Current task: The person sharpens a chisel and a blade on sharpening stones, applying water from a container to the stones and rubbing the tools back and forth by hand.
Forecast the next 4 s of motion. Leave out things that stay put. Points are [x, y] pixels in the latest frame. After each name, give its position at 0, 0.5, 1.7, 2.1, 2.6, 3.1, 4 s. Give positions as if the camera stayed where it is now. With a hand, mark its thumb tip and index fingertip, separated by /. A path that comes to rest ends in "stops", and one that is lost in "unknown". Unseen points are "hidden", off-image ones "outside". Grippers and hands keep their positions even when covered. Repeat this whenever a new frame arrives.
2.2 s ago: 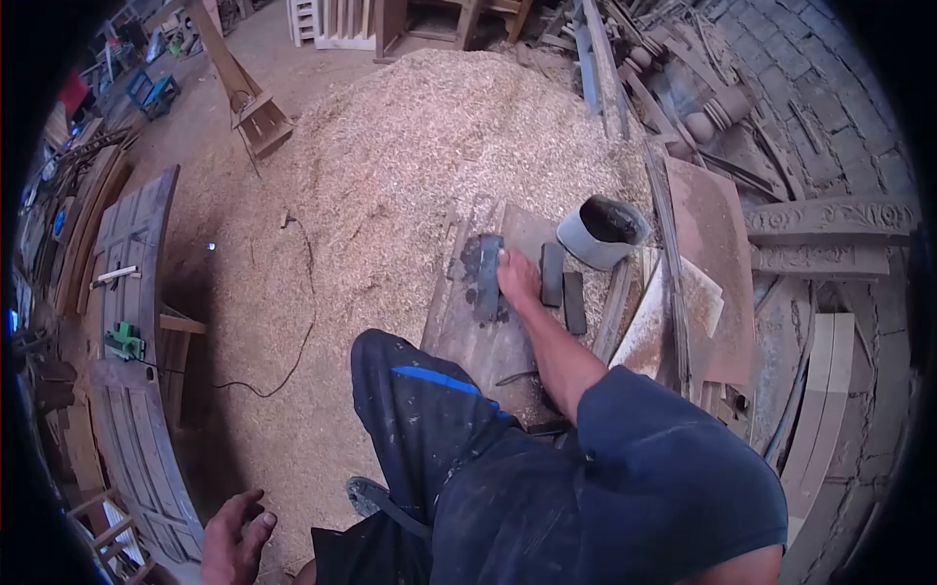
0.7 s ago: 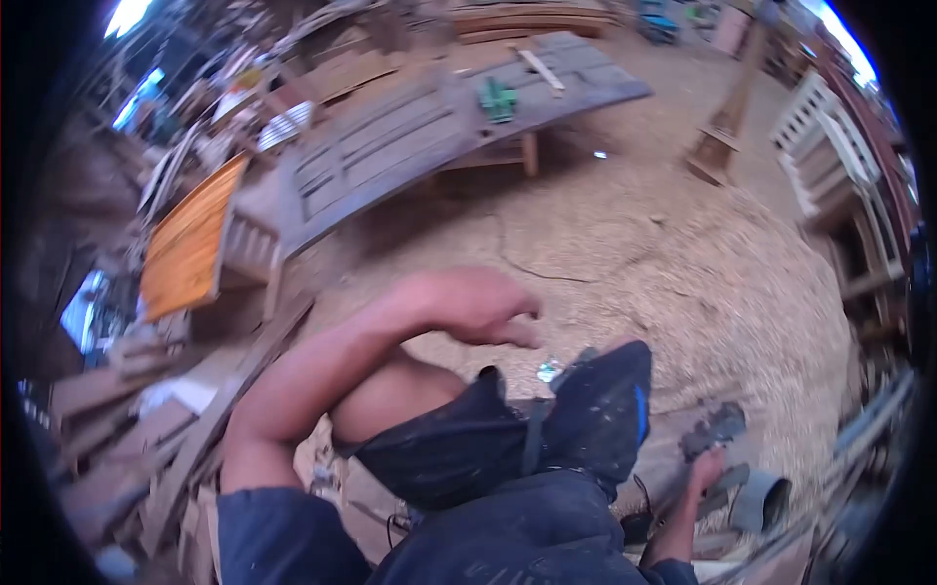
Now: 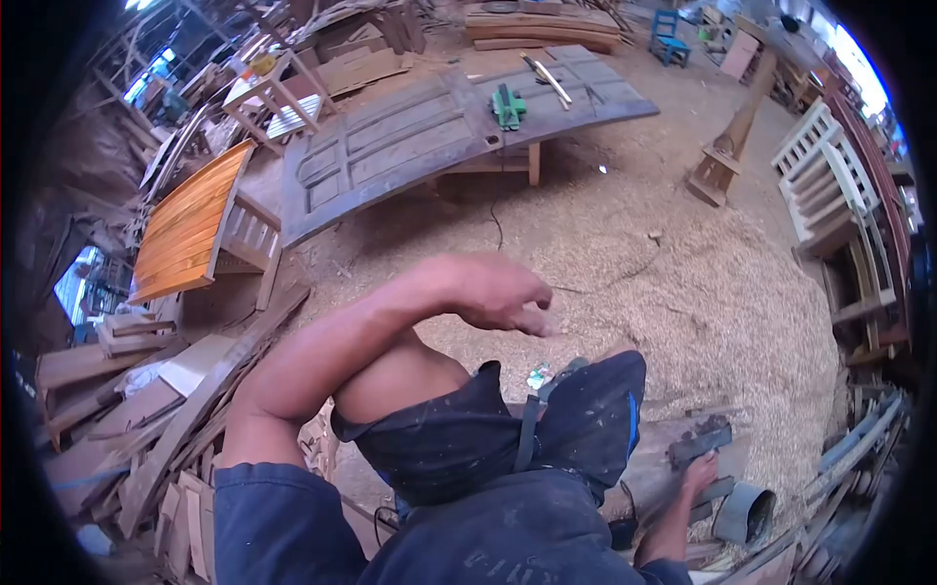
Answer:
chisel with yellow and black handle: hidden hidden [724, 447] [709, 450] hidden hidden [747, 562]
left hand: [548, 336]/[535, 308] [551, 345]/[541, 313] [587, 351]/[576, 319] [578, 352]/[573, 325] [576, 346]/[569, 319] [574, 334]/[556, 305] [571, 352]/[551, 316]
right hand: [713, 451]/[712, 456] [715, 446]/[713, 451] [723, 448]/[716, 453] [714, 450]/[706, 456] [720, 448]/[715, 451] [732, 444]/[731, 447] [734, 520]/[734, 521]

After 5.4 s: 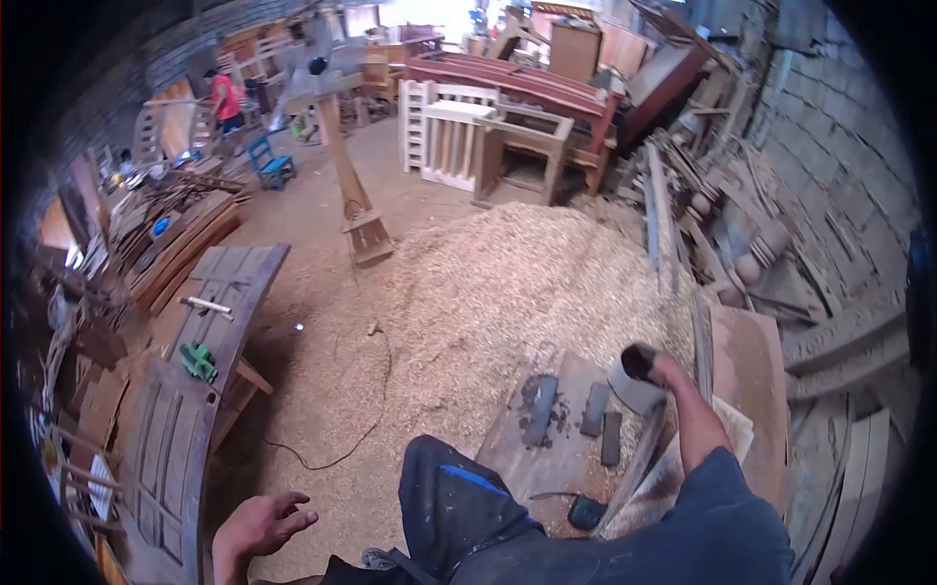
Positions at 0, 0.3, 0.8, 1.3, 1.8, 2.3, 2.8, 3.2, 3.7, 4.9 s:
chisel with yellow and black handle: hidden [647, 428] [559, 450] [557, 438] [540, 432] [500, 459] [433, 489] [367, 507] [348, 513] [356, 514]
left hand: [315, 519]/[302, 505] [360, 501]/[347, 480] [543, 449]/[526, 442] [574, 463]/[561, 461] [551, 459]/[543, 464] [494, 482]/[518, 480] [434, 516]/[453, 502] [384, 530]/[399, 524] [358, 540]/[358, 520] [368, 542]/[363, 522]
right hand: [648, 371]/[647, 362] [630, 366]/[629, 370] [553, 392]/[550, 400] [555, 384]/[550, 395] [566, 377]/[567, 377] [538, 389]/[539, 391] [419, 434]/[411, 429] [333, 467]/[331, 439] [315, 472]/[307, 442] [318, 477]/[309, 441]

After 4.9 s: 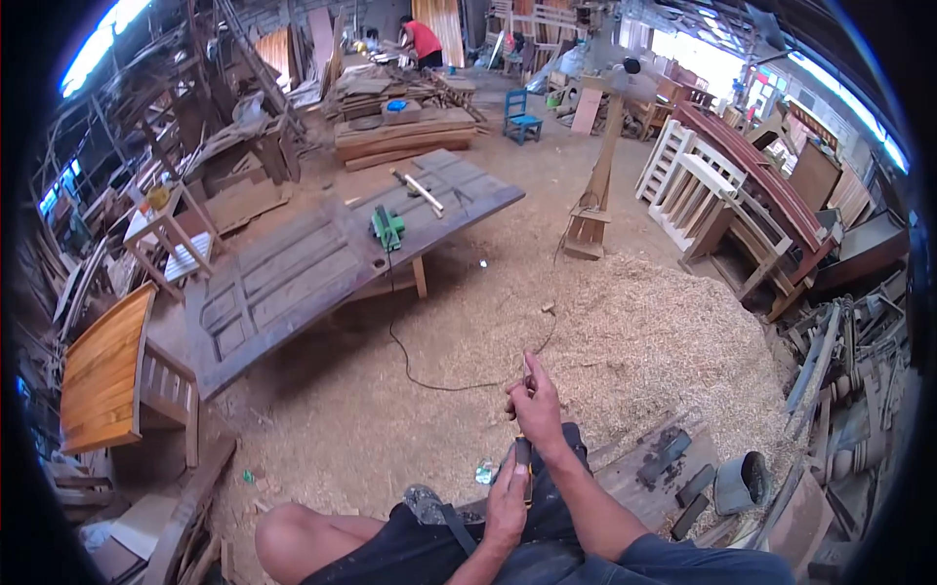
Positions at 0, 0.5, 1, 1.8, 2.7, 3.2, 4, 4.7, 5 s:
chisel with yellow and black handle: [524, 439] [534, 443] [558, 451] [660, 432] hidden hidden hidden [672, 499] [674, 499]
left hand: [521, 468]/[516, 449] [533, 472]/[527, 451] [556, 476]/[563, 467] [637, 490]/[626, 453] [501, 366]/[508, 343] [414, 364]/[411, 345] [431, 347]/[434, 330] [460, 373]/[460, 359] [453, 373]/[452, 358]
right hand: [517, 388]/[529, 354] [527, 391]/[540, 352] [561, 392]/[575, 359] [682, 399]/[694, 361] [740, 473]/[737, 473] [723, 491]/[721, 492] [746, 483]/[742, 478] [685, 458]/[689, 446] [683, 459]/[687, 447]

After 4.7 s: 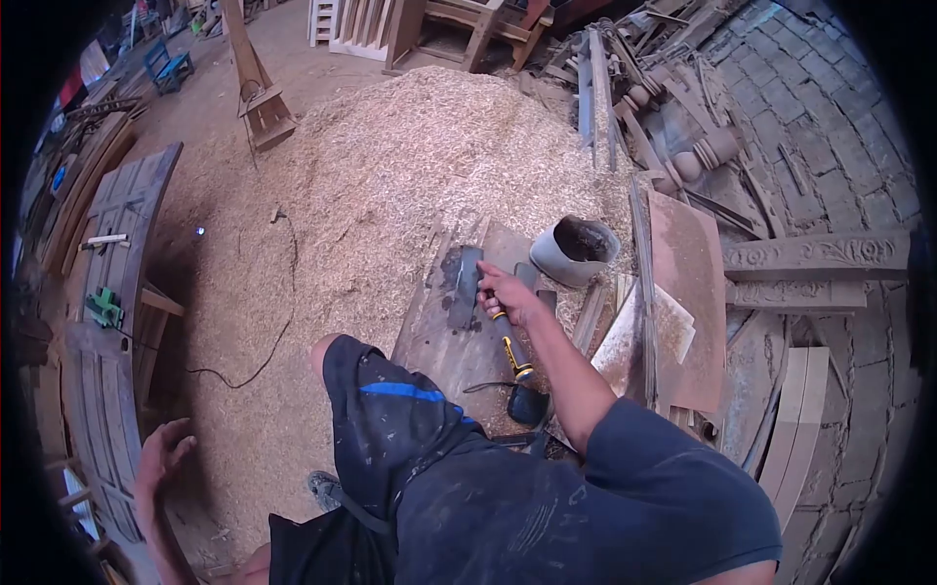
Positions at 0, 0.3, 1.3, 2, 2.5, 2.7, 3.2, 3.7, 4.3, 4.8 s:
chisel with yellow and black handle: [505, 333] [508, 329] [497, 362] [494, 355] [482, 314] [485, 342] [499, 328] [489, 329] [491, 357] [481, 320]
left hand: [190, 444]/[183, 423] [187, 450]/[180, 429] [192, 439]/[186, 419] [189, 452]/[183, 433] [173, 436]/[128, 407] [134, 437]/[92, 444] [153, 452]/[130, 433] [193, 453]/[173, 422] [179, 442]/[132, 400] [187, 465]/[156, 430]
right hand: [482, 286]/[480, 264] [481, 286]/[479, 265] [469, 301]/[465, 286] [461, 298]/[466, 283] [458, 277]/[460, 268] [454, 296]/[458, 287] [483, 269]/[482, 262] [474, 275]/[477, 269] [469, 299]/[472, 290] [468, 276]/[472, 266]

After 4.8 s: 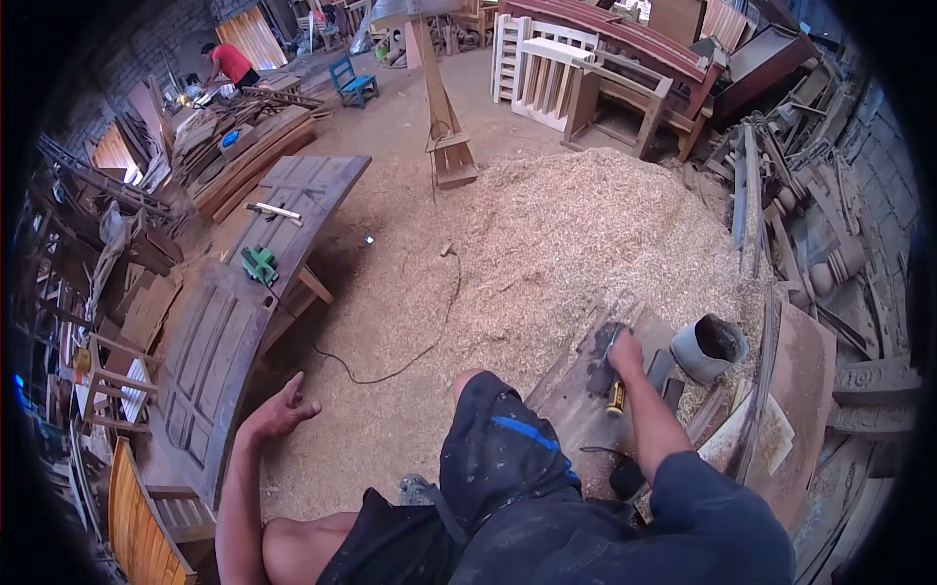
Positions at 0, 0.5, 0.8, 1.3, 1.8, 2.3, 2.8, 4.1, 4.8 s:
chisel with yellow and black handle: [616, 390] [616, 420] [617, 412] [617, 379] [617, 344] stops
left hand: [322, 410]/[299, 374] [316, 419]/[298, 382] [319, 422]/[303, 389] [311, 416]/[298, 389] [319, 424]/[310, 398] [320, 418]/[309, 395] [321, 426]/[309, 402] stops
right hand: [617, 349]/[621, 341] [611, 369]/[614, 358] [611, 361]/[615, 355] [621, 355]/[619, 353] [627, 350]/[623, 342] [626, 358]/[623, 353] [623, 352]/[622, 348] [631, 345]/[628, 338] [629, 347]/[629, 339]

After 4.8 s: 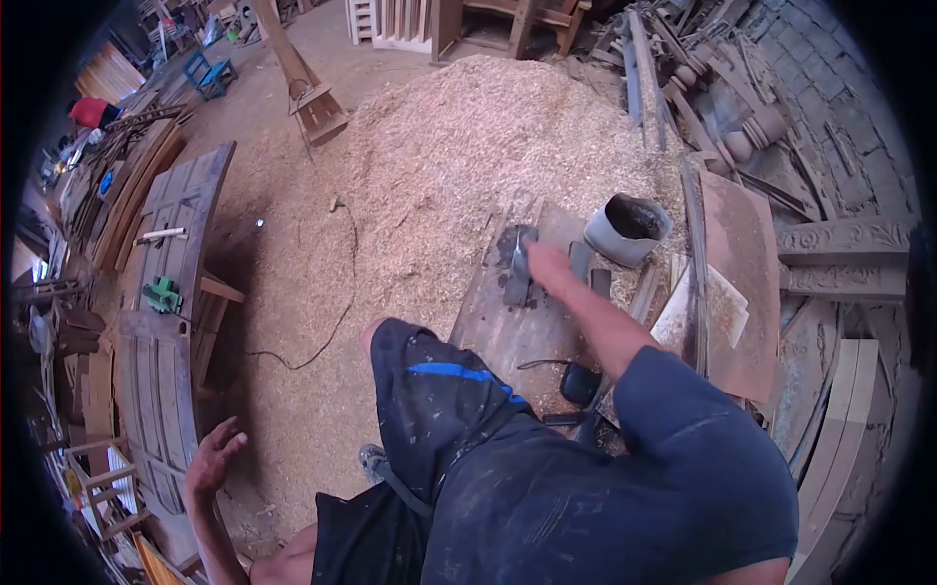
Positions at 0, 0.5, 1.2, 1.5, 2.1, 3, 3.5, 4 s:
chisel with yellow and black handle: [520, 249] [562, 320] [537, 312] [539, 328] [539, 309] [544, 302] [545, 314] [549, 320]
right hand: [535, 247]/[533, 240] [529, 267]/[532, 263] [524, 263]/[527, 259] [521, 273]/[526, 268] [523, 259]/[526, 253] [525, 252]/[527, 247] [523, 260]/[524, 252] [525, 265]/[526, 260]

